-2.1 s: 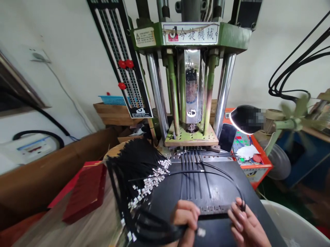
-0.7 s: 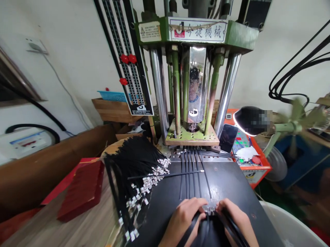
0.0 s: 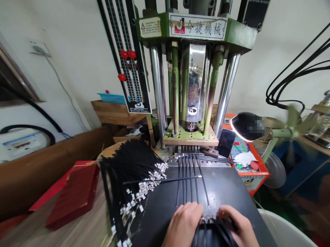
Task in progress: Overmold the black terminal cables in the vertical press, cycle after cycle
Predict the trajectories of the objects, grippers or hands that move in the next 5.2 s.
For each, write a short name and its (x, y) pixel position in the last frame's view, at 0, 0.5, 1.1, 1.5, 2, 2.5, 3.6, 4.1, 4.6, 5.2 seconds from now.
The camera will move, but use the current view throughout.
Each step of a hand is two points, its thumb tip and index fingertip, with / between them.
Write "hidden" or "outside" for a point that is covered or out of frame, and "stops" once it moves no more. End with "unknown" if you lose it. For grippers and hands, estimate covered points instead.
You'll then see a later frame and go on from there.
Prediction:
slotted metal fixture bar: hidden (188, 143) (188, 143) (188, 143) (188, 143) (188, 143) (188, 143) hidden hidden (179, 156)
bunch of black terminal cables: (209, 233) (207, 228) (206, 239) stops
bunch of black terminal cables: (190, 180) (190, 180) (190, 180) (190, 180) (190, 180) (190, 180) (190, 180) hidden hidden (208, 165)
single black terminal cable: (165, 180) (165, 180) (165, 180) (169, 183) (180, 180) (138, 173) (136, 170) stops
single black terminal cable: hidden hidden (112, 193) (117, 184) (120, 176) stops
left hand: (192, 221)/(199, 226) (185, 221)/(192, 225) (133, 176)/(131, 166) (135, 181)/(131, 181) (169, 184)/(173, 182) (133, 166)/(143, 165) (205, 151)/(204, 149) unknown
right hand: (221, 220)/(219, 220) (221, 219)/(218, 219) (214, 196)/(211, 198) (194, 191)/(189, 190) (201, 175)/(200, 178) (203, 171)/(202, 174) (200, 172)/(198, 173) (198, 173)/(199, 176) (200, 175)/(196, 166) (197, 177)/(199, 154)

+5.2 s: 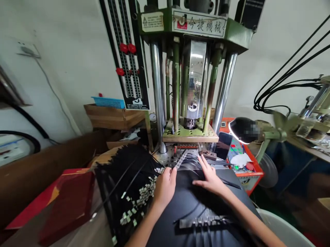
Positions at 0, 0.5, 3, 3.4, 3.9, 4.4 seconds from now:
slotted metal fixture bar: (205, 222) (205, 222) (189, 148) stops
slotted metal fixture bar: (180, 160) (181, 162) (204, 184) stops
bunch of black terminal cables: (207, 237) (207, 237) (193, 181) (192, 185) (191, 185) (190, 188)
bunch of black terminal cables: (209, 168) (210, 170) (218, 158) stops
left hand: (174, 169)/(174, 177) (179, 172)/(176, 178) (183, 151)/(181, 147) (186, 151)/(188, 147) (191, 154)/(189, 149) (190, 152)/(189, 149)
right hand: (198, 181)/(199, 157) (198, 172)/(194, 155) (193, 142)/(193, 137) (190, 152)/(189, 147) (188, 154)/(190, 149) (187, 153)/(188, 148)

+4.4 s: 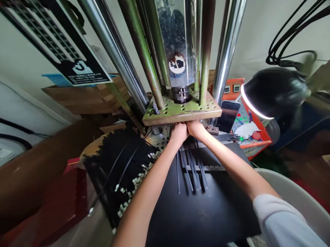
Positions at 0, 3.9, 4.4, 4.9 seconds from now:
bunch of black terminal cables: hidden (162, 225) (189, 198) (210, 178)
right hand: (184, 129)/(185, 124) (214, 206)/(204, 204) unknown

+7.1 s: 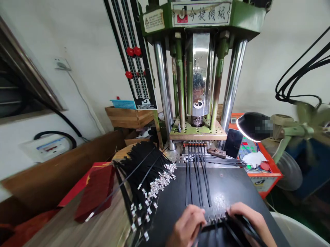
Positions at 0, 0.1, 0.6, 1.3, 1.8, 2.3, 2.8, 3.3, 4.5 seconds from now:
slotted metal fixture bar: (216, 220) (218, 218) (222, 217) (200, 225) (213, 222) (217, 225) (217, 225) (217, 225) (219, 218)
bunch of black terminal cables: (229, 232) (231, 234) (231, 236) outside outside outside outside outside (227, 245)
left hand: (204, 221)/(208, 229) (205, 221)/(207, 229) (202, 219)/(205, 225) (180, 229)/(181, 226) (175, 225)/(177, 224) (198, 150)/(198, 151) (196, 140)/(195, 139) (244, 178)/(242, 169) (212, 243)/(224, 239)
right hand: (230, 214)/(228, 221) (231, 214)/(230, 218) (257, 225)/(249, 217) (217, 231)/(212, 236) (210, 230)/(200, 236) (263, 228)/(253, 221) (266, 233)/(255, 230) (267, 246)/(255, 238) (236, 230)/(222, 232)

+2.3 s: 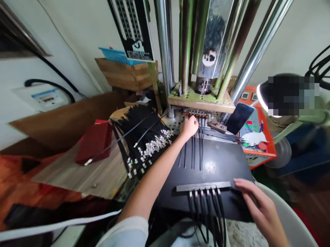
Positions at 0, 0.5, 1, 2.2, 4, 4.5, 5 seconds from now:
slotted metal fixture bar: (197, 115) (197, 115) (197, 115) (197, 115) (192, 120) (188, 128) (189, 136)
bunch of black terminal cables: (193, 148) (193, 148) (193, 148) (193, 148) (211, 131) (226, 136) (222, 137)
bunch of black terminal cables: (207, 213) (207, 213) (207, 213) (209, 200) stops
left hand: (197, 121)/(197, 123) (198, 111)/(196, 111) (239, 153)/(239, 146) (196, 197)/(207, 196) (192, 124)/(189, 128) (181, 136)/(180, 141) (181, 137)/(181, 146)
right hand: (244, 194)/(237, 188) (245, 197)/(236, 193) (243, 206)/(234, 199) (220, 191)/(206, 190) (212, 156)/(207, 145) (206, 129)/(206, 129) (196, 140)/(197, 125)

